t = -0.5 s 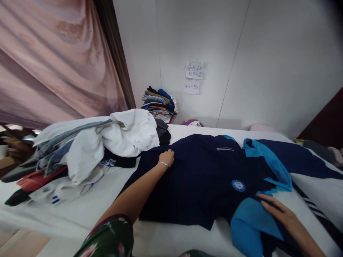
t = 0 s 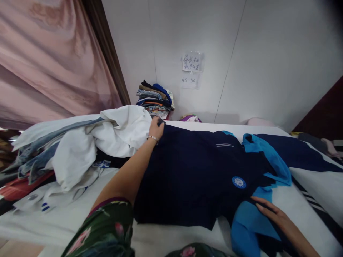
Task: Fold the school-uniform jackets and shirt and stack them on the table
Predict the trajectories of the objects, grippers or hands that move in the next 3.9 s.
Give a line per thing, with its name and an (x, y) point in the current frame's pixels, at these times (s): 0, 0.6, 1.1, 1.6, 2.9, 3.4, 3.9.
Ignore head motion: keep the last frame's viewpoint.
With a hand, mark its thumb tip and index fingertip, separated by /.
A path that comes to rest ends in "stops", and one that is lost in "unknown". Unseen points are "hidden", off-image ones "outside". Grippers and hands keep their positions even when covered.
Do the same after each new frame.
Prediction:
navy and light-blue school jacket: (206, 177) (203, 174) (197, 175) (194, 168) (213, 179) (211, 183) (209, 161)
left hand: (163, 125)/(161, 119) (188, 168)/(188, 161) (199, 223)/(203, 200) (179, 214)/(189, 200) (123, 227)/(138, 214) (116, 204)/(119, 198) (148, 152)/(148, 149)
right hand: (256, 203)/(250, 197) (310, 192)/(299, 183) (252, 162)/(245, 153) (272, 195)/(265, 188) unknown

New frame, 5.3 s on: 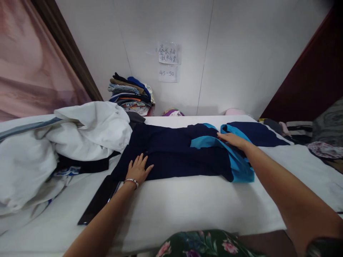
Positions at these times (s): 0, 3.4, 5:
navy and light-blue school jacket: (182, 151) (191, 161) (183, 160)
left hand: (152, 165)/(147, 156) (128, 165)/(121, 168) (164, 177)/(161, 166)

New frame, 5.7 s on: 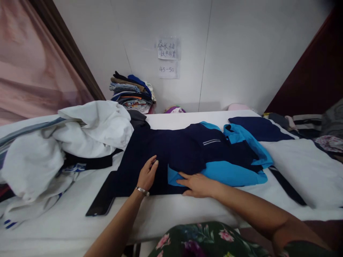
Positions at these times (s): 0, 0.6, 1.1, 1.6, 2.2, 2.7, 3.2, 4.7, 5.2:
navy and light-blue school jacket: (182, 157) (183, 158) (184, 155) (184, 156) (184, 156) (182, 159) (188, 160) (188, 163) (188, 160)
left hand: (159, 162)/(158, 156) (176, 162)/(179, 157) (143, 162)/(143, 158) (137, 167)/(130, 157) (166, 190)/(172, 179) (155, 188)/(171, 183) (170, 187)/(173, 173) (172, 169)/(169, 159) (172, 169)/(168, 159)
right hand: (184, 192)/(175, 183) (226, 184)/(220, 173) (254, 180)/(244, 168) (254, 182)/(241, 169) (264, 172)/(264, 165) (265, 174)/(267, 167) (242, 170)/(240, 155) (201, 128)/(202, 128) (223, 120)/(225, 117)

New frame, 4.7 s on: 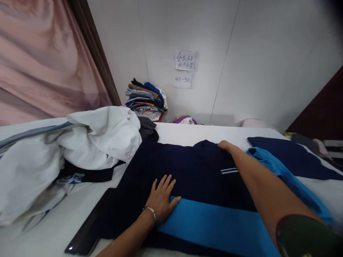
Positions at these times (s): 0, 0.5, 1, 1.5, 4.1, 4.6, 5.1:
navy and light-blue school jacket: (198, 189) (202, 190) (200, 193) (202, 198) (191, 197) (192, 195) (196, 201)
left hand: (179, 197)/(176, 181) (180, 197)/(175, 180) (177, 191)/(174, 180) (159, 152)/(164, 144) unknown
right hand: (216, 146)/(216, 146) (251, 145)/(254, 140) (228, 176)/(228, 170) (269, 172)/(267, 158) (246, 164)/(249, 162) (261, 167)/(263, 166) (256, 177)/(260, 167)

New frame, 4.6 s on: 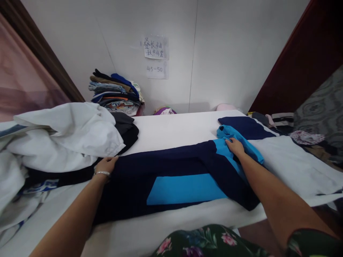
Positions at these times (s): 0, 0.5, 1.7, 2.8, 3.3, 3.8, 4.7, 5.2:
navy and light-blue school jacket: (177, 175) (179, 176) (186, 177) (176, 176) (173, 176) (177, 184) (180, 173) (186, 173)
right hand: (225, 139)/(228, 139) (222, 147)/(225, 140) (221, 182)/(217, 172) (274, 196)/(279, 184) unknown

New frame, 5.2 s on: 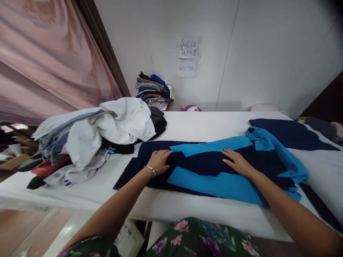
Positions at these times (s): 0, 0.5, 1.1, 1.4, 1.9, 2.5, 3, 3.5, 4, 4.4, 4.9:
navy and light-blue school jacket: (204, 166) (206, 165) (195, 164) stops
left hand: (167, 163)/(172, 152) (148, 157)/(158, 155) (168, 141)/(167, 140) (165, 142)/(163, 142) (165, 143)/(163, 139) (179, 141)/(178, 139) (210, 162)/(209, 162) (212, 170)/(209, 172) (185, 142)/(180, 141) (180, 142)/(173, 143) (198, 158)/(198, 148)
right hand: (223, 160)/(220, 152) (223, 160)/(221, 152) (225, 139)/(225, 135) (233, 139)/(234, 140) (238, 139)/(237, 137) (240, 143)/(235, 141) (241, 149)/(239, 148) (250, 153)/(246, 153) (239, 139)/(237, 140) (237, 142)/(241, 143) (227, 146)/(227, 140)

